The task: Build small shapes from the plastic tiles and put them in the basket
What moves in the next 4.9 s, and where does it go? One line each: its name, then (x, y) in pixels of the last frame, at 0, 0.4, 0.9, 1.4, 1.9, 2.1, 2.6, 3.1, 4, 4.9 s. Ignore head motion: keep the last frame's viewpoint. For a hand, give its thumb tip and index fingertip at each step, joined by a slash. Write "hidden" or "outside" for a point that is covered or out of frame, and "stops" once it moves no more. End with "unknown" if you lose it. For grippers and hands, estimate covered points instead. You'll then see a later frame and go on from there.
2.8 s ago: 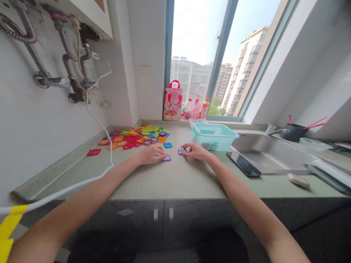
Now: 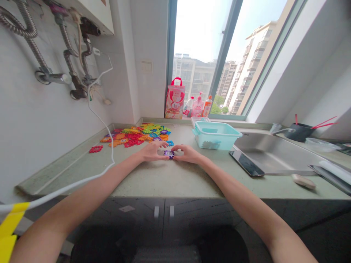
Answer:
purple plastic tile: hidden (157, 141) (156, 137) (168, 146) (169, 147) (170, 150) (170, 153) (168, 152) stops
purple plastic tile: (164, 132) (164, 132) (164, 132) (164, 132) (164, 132) (164, 132) (164, 132) (164, 133) (171, 138) (169, 143)
left hand: (167, 155)/(168, 146) (157, 145)/(155, 143) (159, 139)/(157, 141) (168, 142)/(165, 150) (168, 143)/(167, 147) (169, 153)/(167, 149) (166, 158)/(165, 154) (164, 159)/(164, 153) (166, 145)/(165, 138) (164, 142)/(166, 140)
right hand: (174, 158)/(171, 152) (174, 156)/(171, 150) (175, 152)/(172, 142) (171, 151)/(168, 142) (172, 153)/(171, 145) (173, 155)/(172, 148) (178, 143)/(176, 140) (165, 130)/(171, 129) (175, 140)/(173, 140) (171, 149)/(171, 141)

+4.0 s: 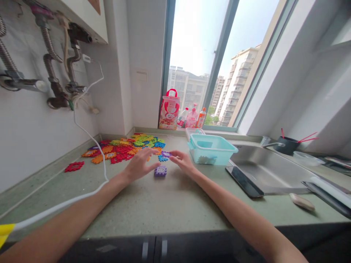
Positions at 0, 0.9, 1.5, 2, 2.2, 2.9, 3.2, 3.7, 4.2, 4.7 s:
purple plastic tile: (166, 154) (163, 160) (162, 168) stops
left hand: (160, 163)/(159, 155) (158, 160)/(159, 156) (157, 177)/(157, 170) (157, 178)/(157, 171) (156, 178)/(157, 171) (119, 141)/(121, 140) (108, 146)/(105, 144) (112, 148)/(107, 146) (111, 150)/(106, 146) unknown
right hand: (170, 157)/(168, 155) (165, 167)/(165, 157) (166, 178)/(164, 168) (166, 177)/(163, 168) stops

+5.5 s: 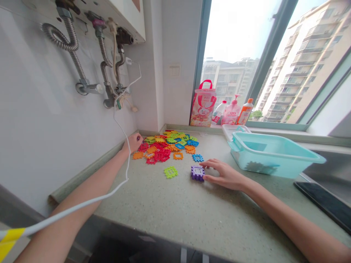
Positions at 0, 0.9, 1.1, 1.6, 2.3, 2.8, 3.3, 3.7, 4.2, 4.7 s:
purple plastic tile: (138, 138) (139, 137) (159, 135) (200, 166) (200, 162) (198, 168) hidden hidden hidden hidden
purple plastic tile: hidden hidden (153, 138) (189, 165) (181, 156) (185, 157) (199, 167) (200, 166) (199, 168) (200, 169)
left hand: (142, 137)/(142, 139) (141, 141)/(138, 134) (160, 141)/(158, 132) (201, 169)/(194, 173) (180, 157)/(187, 158) (187, 156)/(186, 152) (192, 172)/(194, 175) (193, 175)/(200, 164) (192, 181)/(194, 165) (194, 179)/(195, 170)
right hand: (204, 176)/(199, 166) (204, 172)/(199, 159) (205, 166)/(201, 150) (202, 177)/(198, 158) (198, 171)/(203, 159) (198, 175)/(199, 161) (196, 178)/(195, 166) (202, 173)/(201, 163) (202, 175)/(200, 165) (203, 182)/(196, 161)

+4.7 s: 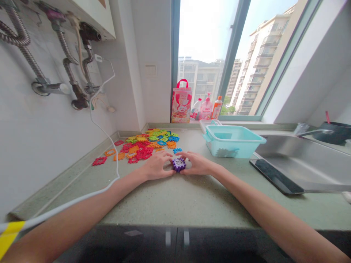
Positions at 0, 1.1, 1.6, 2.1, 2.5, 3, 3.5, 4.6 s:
stack of purple tiles: (179, 164) (178, 164) (180, 158) (193, 145) (206, 135) (227, 128) (227, 129) hidden
purple plastic tile: (179, 162) (178, 162) (180, 156) (193, 143) (206, 132) (227, 125) (227, 127) hidden
left hand: (174, 172)/(174, 164) (174, 173)/(175, 160) (172, 168)/(173, 152) stops
right hand: (182, 173)/(175, 155) (180, 172)/(174, 155) (182, 167)/(177, 150) (192, 151)/(191, 134) (205, 140)/(207, 125) (222, 133)/(229, 119) (222, 134)/(229, 121) (224, 132)/(231, 119)

